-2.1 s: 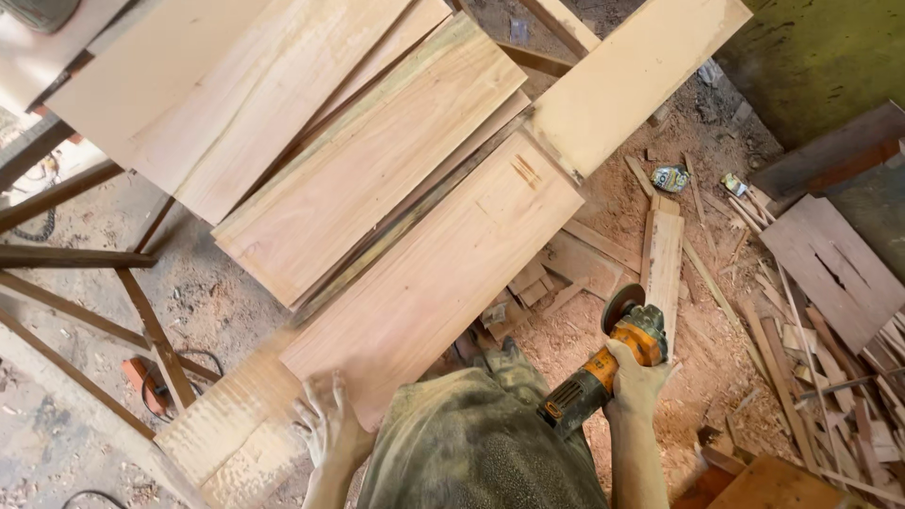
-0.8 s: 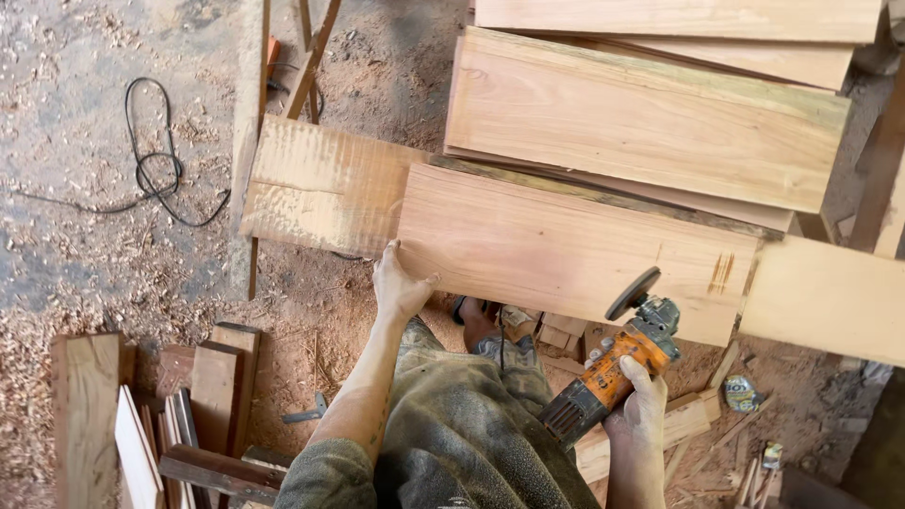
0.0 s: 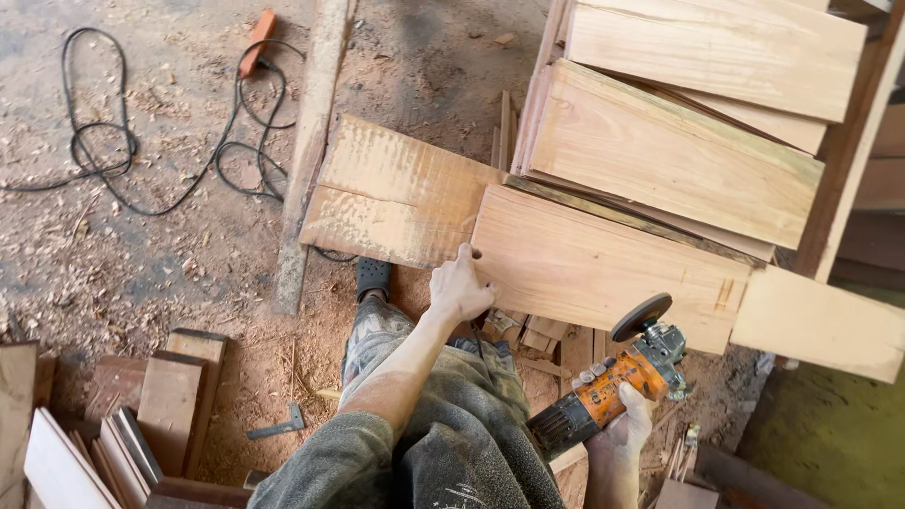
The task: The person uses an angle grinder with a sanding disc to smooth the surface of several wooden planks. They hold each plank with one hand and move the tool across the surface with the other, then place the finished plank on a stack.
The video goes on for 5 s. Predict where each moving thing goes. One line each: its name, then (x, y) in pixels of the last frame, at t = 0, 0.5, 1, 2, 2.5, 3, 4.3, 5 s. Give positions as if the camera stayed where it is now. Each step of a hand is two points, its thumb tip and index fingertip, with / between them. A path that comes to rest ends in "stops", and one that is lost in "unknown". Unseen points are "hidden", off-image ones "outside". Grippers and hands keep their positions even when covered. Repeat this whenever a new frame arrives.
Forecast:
orange and black angle grinder: (619, 383) (566, 333) (504, 298) (521, 305) (701, 319) (676, 317) (733, 319) (550, 322)
pale pinkish wooden plank: (605, 271) (600, 291) stops
left hand: (496, 287)/(473, 254) (474, 335)/(455, 312) (538, 350)/(503, 315) (564, 361)/(536, 328) (716, 372)/(678, 335) (673, 368)/(647, 324) (723, 369)/(702, 328) (569, 376)/(541, 339)
right hand: (624, 387)/(611, 361) (544, 334)/(553, 323) (491, 307)/(500, 305) (510, 328)/(520, 321) (682, 319)/(682, 320) (660, 317)/(668, 313) (720, 311)/(718, 311) (537, 327)/(548, 321)

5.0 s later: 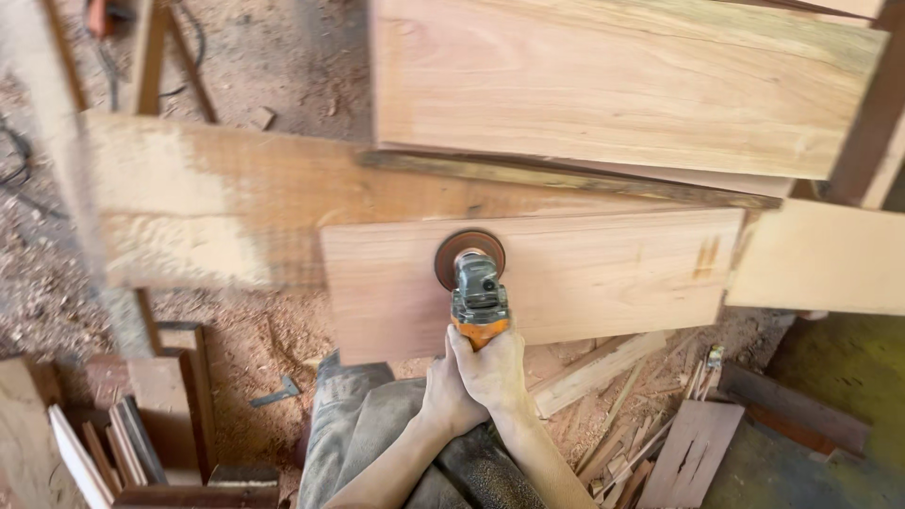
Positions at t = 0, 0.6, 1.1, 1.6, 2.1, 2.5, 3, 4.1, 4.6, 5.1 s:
orange and black angle grinder: (478, 314) (431, 310) (552, 340) (569, 321) (395, 303) (412, 307) (575, 309) (535, 303) (706, 308) (587, 283)
pale pinkish wooden plank: (534, 279) (534, 279) (540, 276) (544, 250) stops
left hand: (503, 379)/(472, 333) (492, 374)/(475, 343) (416, 353)/(388, 352) (438, 348)/(426, 332) (408, 403)/(351, 306) (439, 382)/(406, 330) (588, 393)/(552, 323) (552, 382)/(512, 322) (689, 384)/(663, 316) (617, 319)/(603, 301)
right hand: (455, 328)/(474, 315) (412, 339)/(436, 318) (529, 337)/(544, 333) (541, 336)/(551, 302) (381, 307)/(384, 279) (385, 320)/(393, 313) (572, 300)/(569, 291) (523, 296)/(520, 285) (720, 292)/(693, 285) (585, 300)/(584, 285)

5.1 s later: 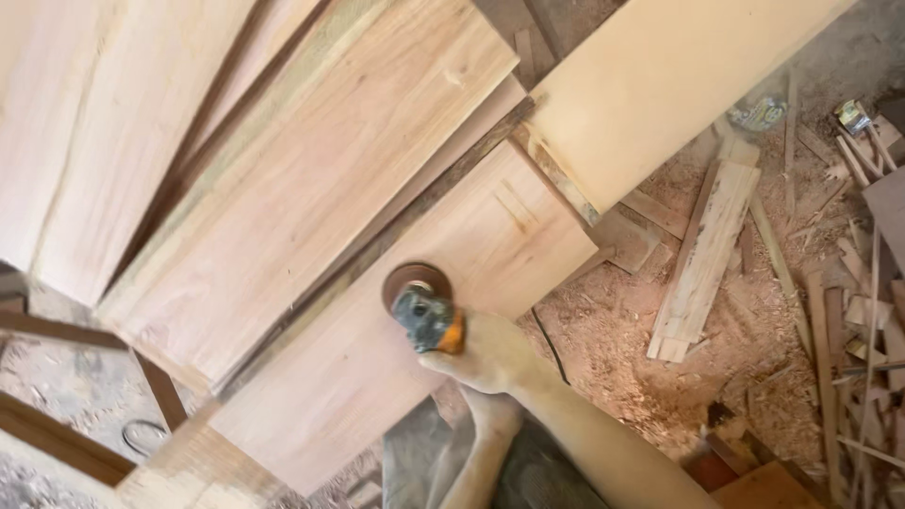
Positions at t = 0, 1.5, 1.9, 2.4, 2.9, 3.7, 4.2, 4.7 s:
orange and black angle grinder: (436, 325) (584, 250) (522, 282) (480, 290) (502, 301) (426, 382) (317, 472) (427, 391)
left hand: (487, 330)/(487, 307) (629, 335)/(574, 279) (593, 338)/(564, 303) (556, 339)/(537, 311) (573, 355)/(540, 317) (487, 440)/(441, 403) (383, 508)/(345, 475) (493, 449)/(446, 406)
right hand: (423, 357)/(444, 322) (558, 254)/(566, 247) (500, 308)/(519, 277) (467, 316)/(482, 305) (485, 321)/(503, 287) (388, 407)/(402, 389) outside/(301, 484) (391, 417)/(400, 396)

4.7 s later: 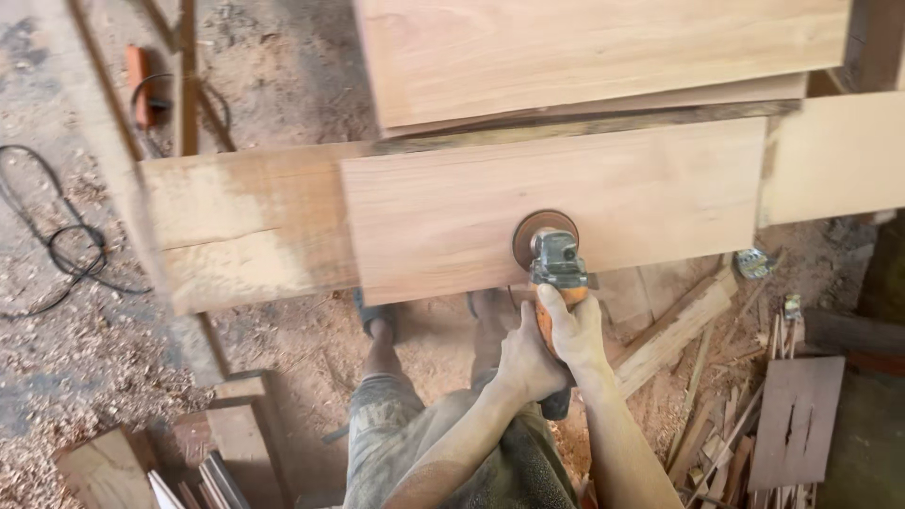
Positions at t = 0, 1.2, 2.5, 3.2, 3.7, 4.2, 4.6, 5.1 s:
orange and black angle grinder: (559, 280) (437, 299) (519, 305) (486, 341) (472, 328) (433, 276) (609, 287) (684, 291)
left hand: (584, 362)/(538, 310) (488, 374)/(433, 322) (539, 390)/(494, 328) (521, 416)/(482, 349) (499, 413)/(456, 339) unknown
right hand: (537, 277)/(533, 270) (404, 301)/(409, 291) (494, 302)/(495, 294) (455, 342)/(466, 324) (447, 328)/(455, 312) (352, 296)/(371, 278) (582, 291)/(596, 277) (653, 272)/(660, 269)

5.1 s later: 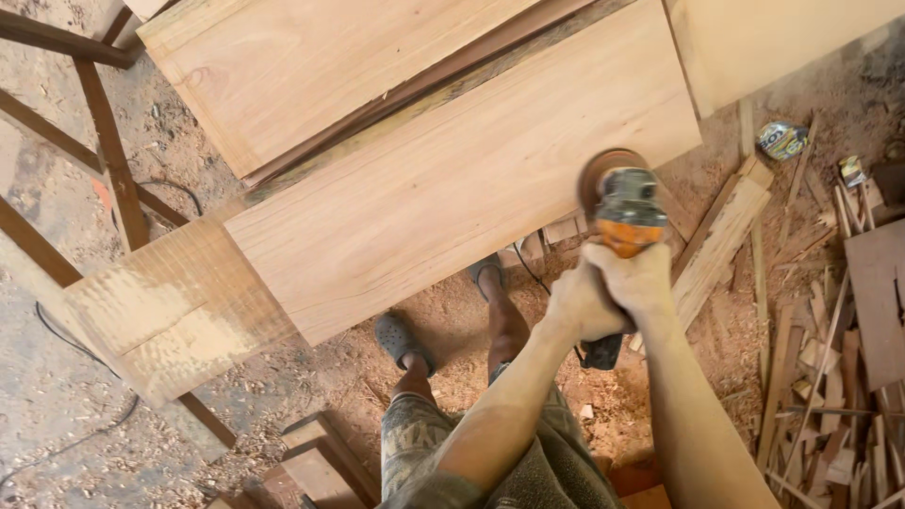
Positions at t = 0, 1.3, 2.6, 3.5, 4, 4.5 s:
orange and black angle grinder: (625, 233) (595, 256) (714, 164) (637, 177) (696, 117) (546, 220)
left hand: (638, 320)/(605, 264) (637, 335)/(615, 300) (722, 264)/(701, 232) (669, 263)/(655, 236) (715, 224)/(684, 189) (594, 303)/(571, 271)
right hand: (570, 229)/(582, 222) (584, 274)/(606, 243) (698, 167)/(710, 150) (626, 197)/(637, 179) (682, 129)/(697, 113) (537, 242)/(558, 209)

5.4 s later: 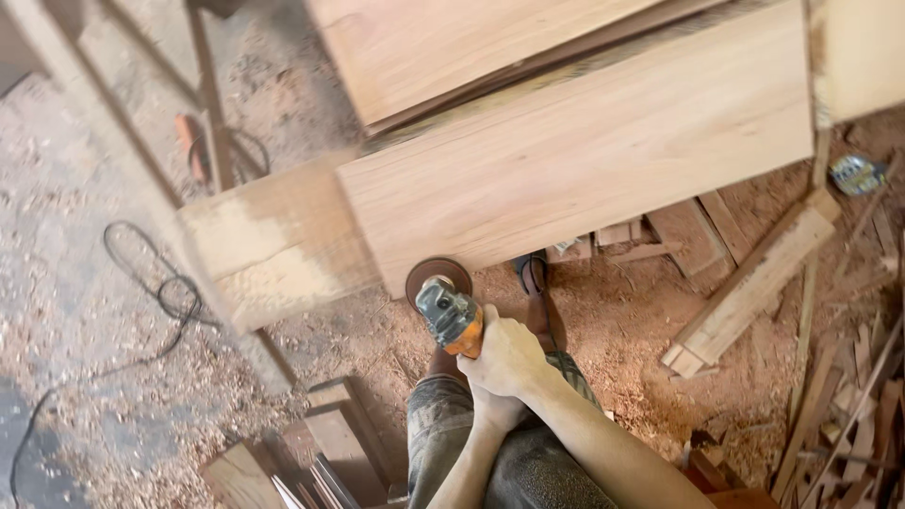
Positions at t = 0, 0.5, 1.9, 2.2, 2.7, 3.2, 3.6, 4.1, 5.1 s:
orange and black angle grinder: (455, 324) (692, 245) (385, 345) (564, 319) (772, 340) (709, 364) (670, 451) (683, 461) (645, 487)
pale pinkish wooden plank: (587, 141) (587, 141) (587, 141) (587, 141) (569, 168) (408, 122) outside outside (550, 7)
left hand: (534, 358)/(511, 327) (724, 329)/(710, 302) (456, 396)/(421, 355) (534, 369)/(516, 323) (470, 241)/(470, 235) (306, 172)/(276, 125) outside outside (488, 208)/(542, 142)
right hand: (462, 353)/(487, 319) (676, 265)/(695, 241) (377, 382)/(392, 344) (537, 334)/(542, 317) (769, 326)/(773, 310) (722, 352)/(718, 344) (673, 436)/(681, 428) (690, 450)/(695, 444) (635, 478)/(647, 469)

